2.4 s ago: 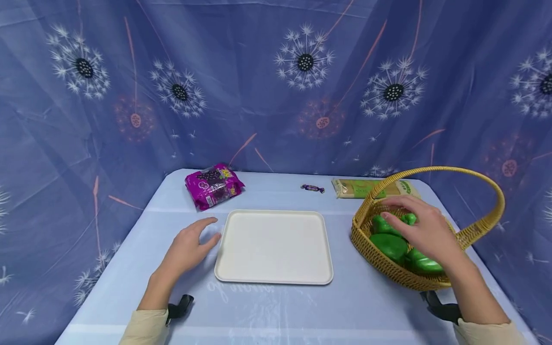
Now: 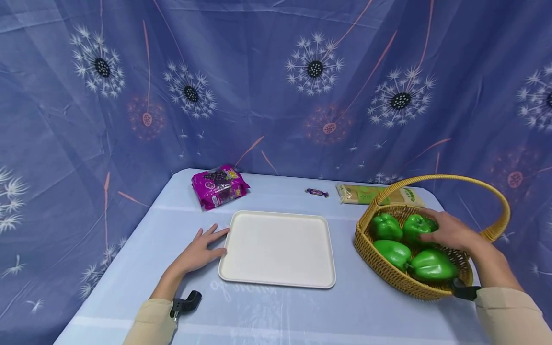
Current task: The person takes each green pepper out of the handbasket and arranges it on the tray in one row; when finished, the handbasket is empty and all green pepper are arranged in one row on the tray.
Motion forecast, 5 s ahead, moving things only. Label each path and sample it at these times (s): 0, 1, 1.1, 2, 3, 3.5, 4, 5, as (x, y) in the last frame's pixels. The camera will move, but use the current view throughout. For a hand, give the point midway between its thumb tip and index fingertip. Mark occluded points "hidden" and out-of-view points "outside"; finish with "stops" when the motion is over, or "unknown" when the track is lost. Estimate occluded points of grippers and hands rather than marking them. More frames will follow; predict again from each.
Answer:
green bell pepper: (418, 229) (420, 229) (421, 229) (424, 223) (381, 241) (314, 223) (281, 210) (261, 211)
right hand: (420, 226) (420, 224) (420, 225) (426, 216) (383, 234) (317, 219) (282, 206) (262, 209)

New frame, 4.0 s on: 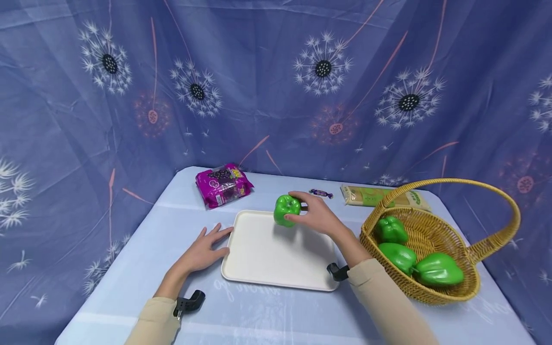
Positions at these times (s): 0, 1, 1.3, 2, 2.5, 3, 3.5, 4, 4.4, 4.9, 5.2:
green bell pepper: (287, 211) (266, 211) (254, 208) (245, 207) stops
right hand: (287, 206) (266, 209) (256, 208) (247, 205) (252, 201) (265, 196) (301, 200) (340, 208) (375, 218) (395, 211) (389, 219)

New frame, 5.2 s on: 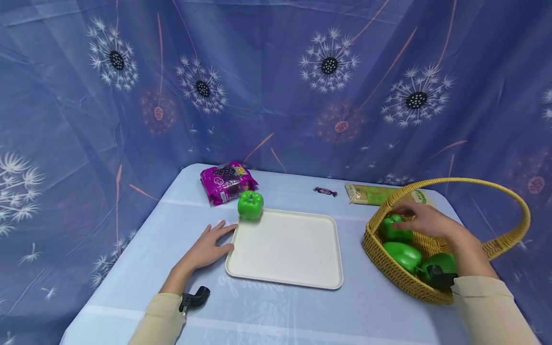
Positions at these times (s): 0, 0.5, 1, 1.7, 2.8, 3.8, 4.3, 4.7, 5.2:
green bell pepper: (396, 229) (399, 225) (408, 225) (409, 226) (418, 235) (402, 228) (404, 223) (404, 229) (405, 229)
right hand: (395, 219) (405, 214) (412, 212) (407, 217) (408, 232) (403, 221) stops

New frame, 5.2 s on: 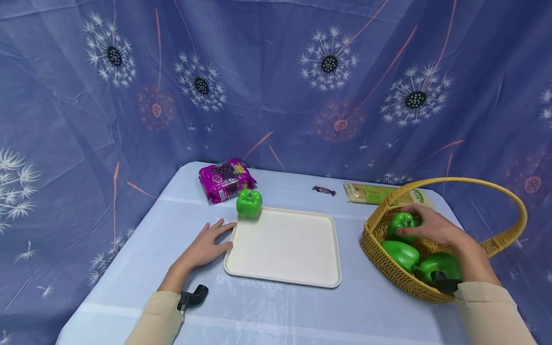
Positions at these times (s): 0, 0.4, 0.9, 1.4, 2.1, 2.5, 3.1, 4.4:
green bell pepper: (404, 228) (407, 223) (413, 224) (408, 232) (359, 228) (336, 221) (312, 214) (280, 209)
right hand: (403, 221) (406, 215) (417, 213) (410, 220) (359, 219) (333, 216) (310, 210) (275, 204)

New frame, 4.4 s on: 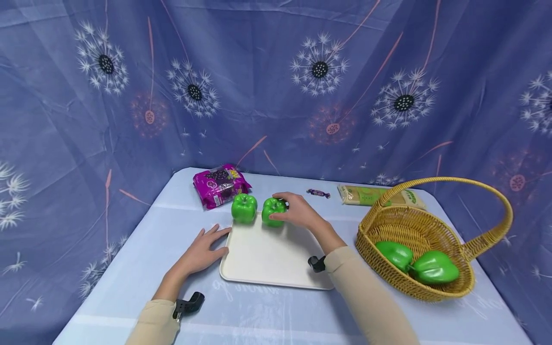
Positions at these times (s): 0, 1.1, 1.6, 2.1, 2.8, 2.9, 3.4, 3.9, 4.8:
right hand: (270, 207) (267, 202) (294, 209) (330, 225) (389, 227) (392, 230) (396, 244) (392, 253) (396, 242)

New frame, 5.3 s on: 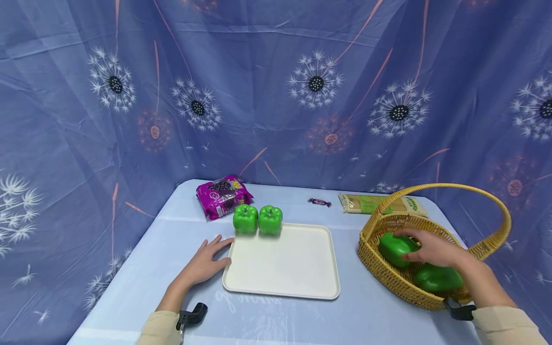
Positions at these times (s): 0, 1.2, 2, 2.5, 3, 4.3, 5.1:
green bell pepper: (398, 249) (396, 241) (403, 236) (408, 229) (407, 230) (408, 231) (413, 228)
right hand: (399, 249) (399, 240) (411, 237) (415, 224) (408, 223) (405, 227) (412, 221)

